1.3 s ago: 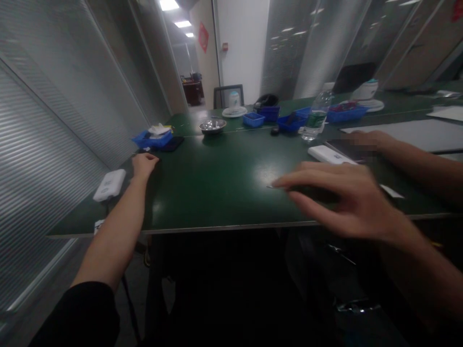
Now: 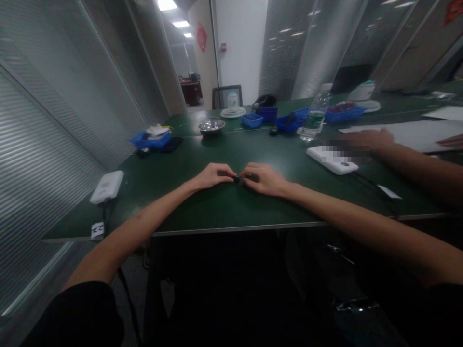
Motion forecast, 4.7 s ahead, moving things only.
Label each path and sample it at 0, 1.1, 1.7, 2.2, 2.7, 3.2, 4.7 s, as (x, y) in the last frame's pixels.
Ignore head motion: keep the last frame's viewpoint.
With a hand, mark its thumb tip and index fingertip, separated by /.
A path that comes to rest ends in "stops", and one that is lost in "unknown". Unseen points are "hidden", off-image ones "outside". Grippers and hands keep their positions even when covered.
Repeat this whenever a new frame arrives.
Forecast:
small black plastic part: (236, 179) (239, 178) (163, 159) hidden hidden hidden hidden
left hand: (234, 182)/(236, 178) (236, 181)/(242, 178) (164, 161)/(165, 157) (155, 162)/(154, 160) (151, 161)/(151, 155) (151, 163)/(145, 155) (174, 159)/(172, 158)
right hand: (246, 181)/(240, 180) (251, 175)/(249, 172) stops

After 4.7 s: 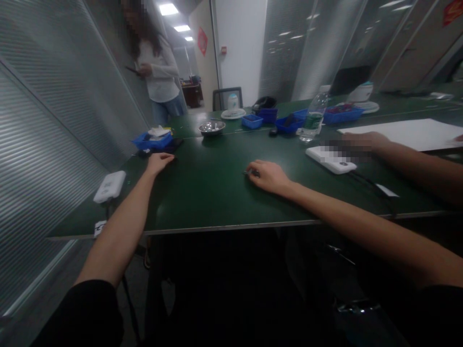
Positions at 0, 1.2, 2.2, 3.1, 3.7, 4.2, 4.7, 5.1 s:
small black plastic part: (174, 158) (238, 178) (223, 167) hidden hidden hidden hidden hidden
small black plastic part: hidden hidden hidden hidden hidden (157, 161) (214, 169) (236, 178)
left hand: (175, 160)/(173, 158) (235, 180)/(240, 176) (221, 169)/(226, 167) (153, 163)/(154, 159) (153, 161)/(153, 157) (158, 161)/(154, 160) (212, 171)/(213, 168) (233, 181)/(236, 177)

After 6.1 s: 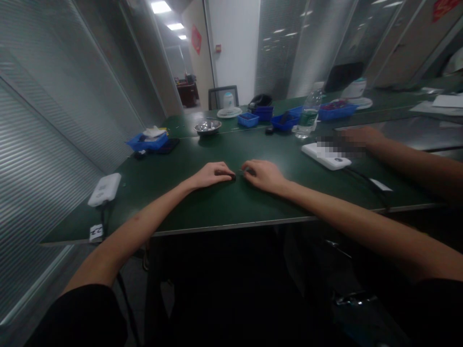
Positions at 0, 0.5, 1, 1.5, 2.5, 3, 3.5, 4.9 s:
small black plastic part: (234, 177) (235, 178) (222, 172) (158, 160) hidden hidden hidden hidden
small black plastic part: hidden hidden hidden hidden hidden hidden (157, 162) (235, 178)
left hand: (230, 179)/(236, 176) (233, 180)/(239, 179) (218, 174)/(224, 171) (158, 164)/(159, 158) (147, 163)/(144, 160) (146, 164)/(143, 159) (160, 163)/(156, 158) (232, 182)/(237, 174)

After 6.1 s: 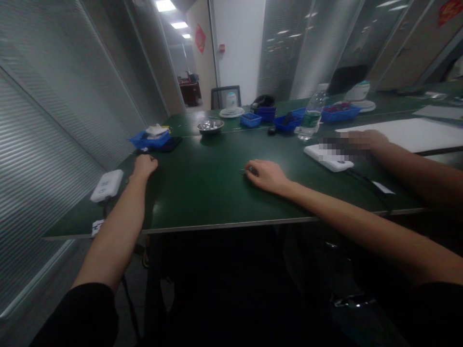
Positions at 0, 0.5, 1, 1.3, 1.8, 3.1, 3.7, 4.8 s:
small thin metal tool: (247, 171) (246, 170) (246, 170) (246, 170) (246, 170) (242, 176) (239, 176) (244, 173)
small black plastic part: hidden hidden hidden hidden (156, 163) (233, 177) (233, 178) (208, 165)
left hand: (157, 164)/(156, 163) (154, 161)/(152, 160) (161, 159)/(155, 160) (159, 162)/(153, 161) (162, 163)/(155, 161) (230, 179)/(233, 175) (230, 180)/(234, 177) (205, 167)/(208, 164)
right hand: (248, 173)/(247, 171) (248, 173)/(247, 171) (248, 173)/(247, 171) (248, 173)/(247, 171) (248, 173)/(247, 171) (245, 180)/(240, 176) (240, 181)/(235, 177) (244, 174)/(242, 171)

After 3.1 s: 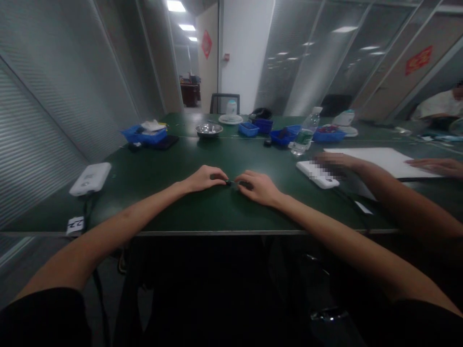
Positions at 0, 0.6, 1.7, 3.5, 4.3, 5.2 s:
small black plastic part: (229, 183) (229, 184) (204, 168) hidden hidden hidden
small black plastic part: hidden hidden hidden (156, 158) (226, 181) (231, 182)
left hand: (225, 185)/(228, 181) (226, 186)/(230, 183) (201, 170)/(204, 167) (156, 157)/(153, 155) (223, 181)/(225, 179) (228, 186)/(233, 183)

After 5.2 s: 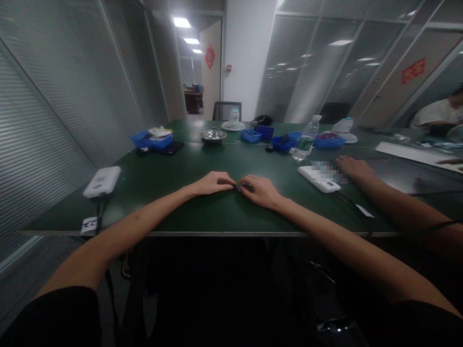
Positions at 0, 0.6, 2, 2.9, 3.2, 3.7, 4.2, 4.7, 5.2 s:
small black plastic part: (235, 186) (192, 163) hidden hidden hidden hidden hidden hidden hidden
small black plastic part: hidden hidden (230, 183) (233, 184) (212, 171) hidden hidden hidden hidden
small black plastic part: hidden hidden hidden hidden hidden hidden (170, 161) (231, 183) (232, 185)
left hand: (232, 189)/(237, 186) (192, 164)/(193, 163) (227, 183)/(229, 182) (230, 186)/(232, 184) (210, 171)/(212, 169) (159, 161)/(157, 159) (170, 162)/(171, 160) (227, 184)/(231, 181) (230, 185)/(234, 184)

